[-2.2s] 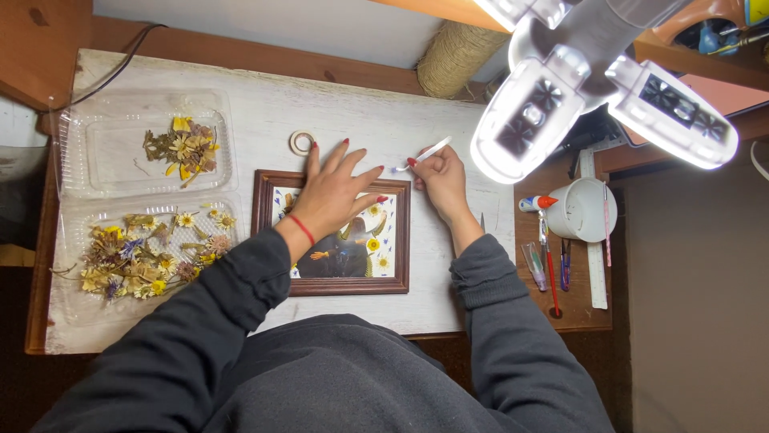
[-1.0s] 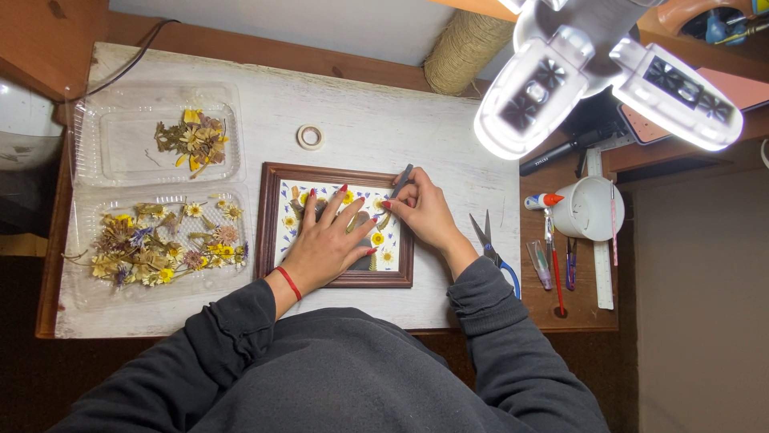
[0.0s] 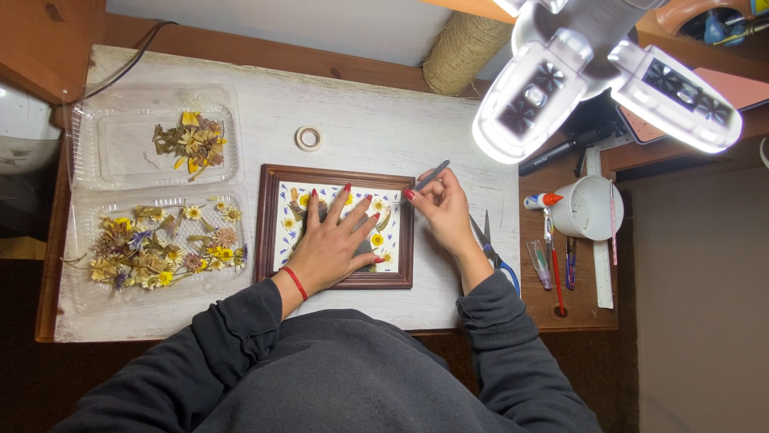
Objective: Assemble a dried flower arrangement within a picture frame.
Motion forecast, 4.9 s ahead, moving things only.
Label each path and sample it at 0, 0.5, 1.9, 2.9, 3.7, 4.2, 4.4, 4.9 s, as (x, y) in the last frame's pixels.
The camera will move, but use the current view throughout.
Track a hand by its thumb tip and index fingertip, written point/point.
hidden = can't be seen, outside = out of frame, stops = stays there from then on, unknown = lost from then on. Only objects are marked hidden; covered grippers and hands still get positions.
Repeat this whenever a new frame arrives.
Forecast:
curved metal tweezers: (423, 183) (435, 194) (419, 154) stops
small white tape roll: (309, 138) (309, 138) (311, 134) (357, 323) (357, 346) (357, 351) (355, 346) (351, 342)
left hand: (379, 262)/(377, 217) (381, 264)/(378, 219) (309, 145)/(309, 140) (356, 339)/(366, 296) (362, 362)/(365, 331) (362, 362)/(365, 343) (359, 358)/(362, 337) (356, 355)/(358, 334)
right hand: (409, 194)/(419, 181) (423, 204)/(430, 191) (423, 167)/(428, 166) (365, 334)/(364, 309) (370, 342)/(372, 337) (371, 336)/(378, 328) (454, 276)/(460, 265) (476, 285)/(507, 259)

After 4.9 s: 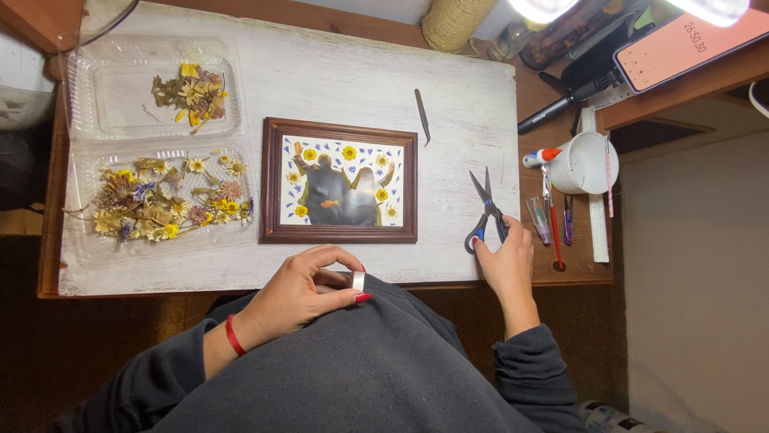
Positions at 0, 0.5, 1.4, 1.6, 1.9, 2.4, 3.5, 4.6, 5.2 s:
small white tape roll: (357, 281) (352, 279) (350, 279) (351, 279) (350, 281) (348, 282) (349, 281) (350, 279) (349, 261)
blue-handled scissors: (490, 209) (460, 248) (425, 279) (422, 278) (414, 275) (407, 274) (405, 273) (407, 273) (427, 265)
left hand: (362, 296)/(363, 278) (357, 293)/(362, 274) (355, 292)/(362, 273) (355, 292)/(362, 273) (355, 290)/(362, 273) (353, 292)/(361, 272) (353, 289)/(362, 274) (355, 287)/(363, 271) (345, 262)/(356, 227)
right hand: (477, 244)/(508, 217) (484, 278)/(470, 244) (460, 304)/(438, 271) (456, 304)/(434, 269) (449, 295)/(425, 266) (440, 296)/(418, 267) (438, 296)/(418, 267) (439, 296)/(419, 267) (437, 289)/(419, 252)

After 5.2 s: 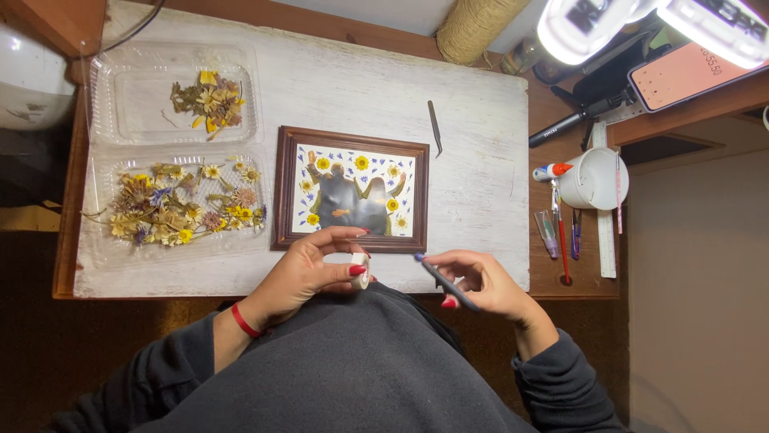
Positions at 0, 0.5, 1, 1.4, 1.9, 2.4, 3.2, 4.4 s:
small white tape roll: (361, 271) (340, 143) (340, 101) (334, 105) stops
blue-handled scissors: (435, 274) (507, 214) stops
left hand: (355, 270)/(366, 236) (351, 152)/(351, 122) (346, 114)/(346, 89) (365, 198)/(378, 201) (376, 267)/(397, 270) (369, 276)/(392, 277) (369, 279)/(393, 274) (366, 277)/(395, 267)
right hand: (444, 299)/(426, 261) (504, 241)/(522, 220) (503, 239)/(520, 220) (475, 226)/(486, 204) (410, 274)/(426, 226) (405, 284)/(427, 218) (402, 277)/(426, 215) (406, 269)/(434, 214)

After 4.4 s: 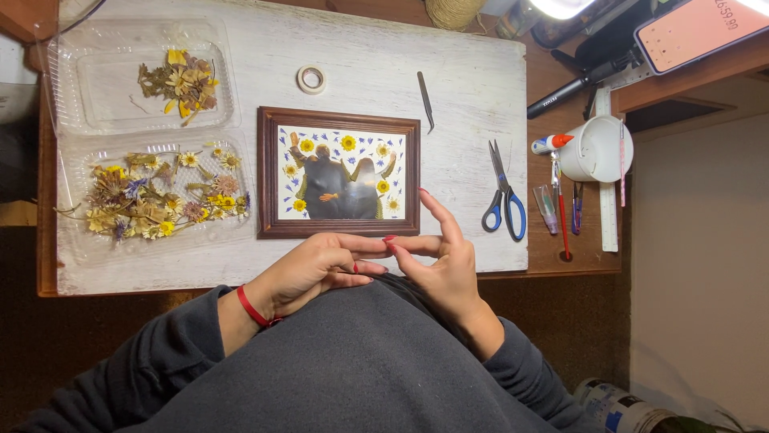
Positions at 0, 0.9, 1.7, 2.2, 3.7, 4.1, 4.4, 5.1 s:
curved metal tweezers: (427, 101) (427, 101) (427, 101) (423, 99) (388, 214) (382, 230) (380, 224) (446, 190)
left hand: (355, 259)/(385, 249) (355, 246)/(377, 220) (349, 242)/(372, 215) (335, 232)/(353, 204) (341, 220)/(359, 190) (350, 226)/(358, 195) (350, 229)/(358, 195) (352, 235)/(376, 207)
right hand: (396, 250)/(424, 192) (458, 203)/(464, 192) (461, 185)/(459, 176) (420, 117)/(436, 107) (414, 204)/(416, 179) (396, 241)/(396, 227) (399, 228)/(399, 216) (429, 198)/(432, 193)

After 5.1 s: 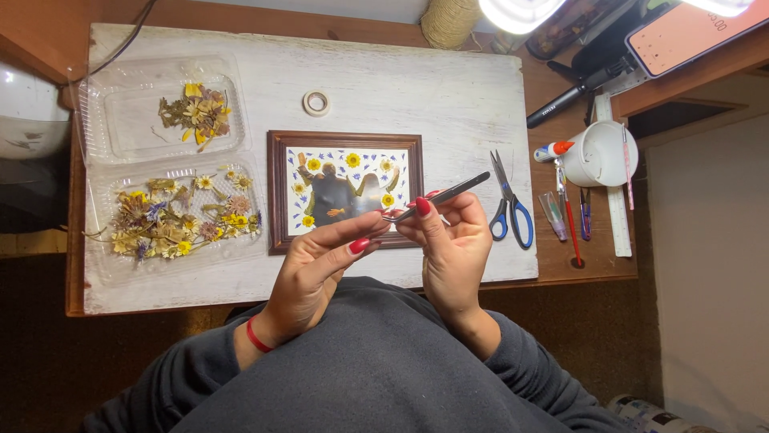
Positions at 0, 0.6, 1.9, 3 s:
curved metal tweezers: (440, 197) (439, 196) (439, 193) (453, 184)
left hand: (354, 245)/(376, 217) (365, 250)/(381, 215) (370, 254)/(382, 216) (359, 238)/(370, 206)
right hand: (426, 206)/(429, 201) (421, 203)/(427, 195) (421, 202)/(429, 197) (445, 184)/(450, 181)

